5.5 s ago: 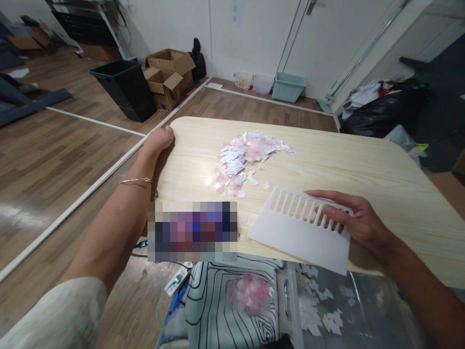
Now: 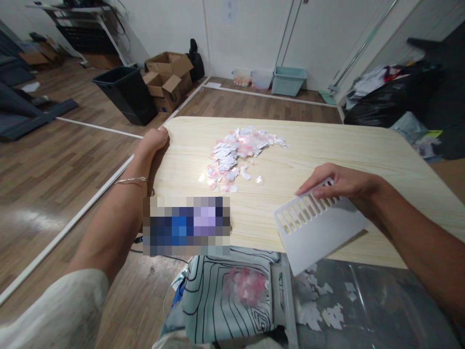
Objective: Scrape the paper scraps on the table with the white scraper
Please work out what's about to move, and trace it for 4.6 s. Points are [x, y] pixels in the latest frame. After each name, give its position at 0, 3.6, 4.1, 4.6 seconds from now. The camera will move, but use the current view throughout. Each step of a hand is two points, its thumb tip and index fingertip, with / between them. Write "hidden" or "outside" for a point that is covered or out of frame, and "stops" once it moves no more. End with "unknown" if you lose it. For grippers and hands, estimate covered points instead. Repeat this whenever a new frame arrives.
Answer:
white slotted scraper: [320, 225] [312, 196] [310, 186] [334, 253]
left hand: [163, 127]/[159, 135] [165, 124]/[164, 134] [154, 114]/[147, 117] [169, 293]/[162, 293]
right hand: [309, 198]/[296, 198] [312, 169]/[312, 179] [317, 163]/[317, 170] [353, 218]/[352, 237]

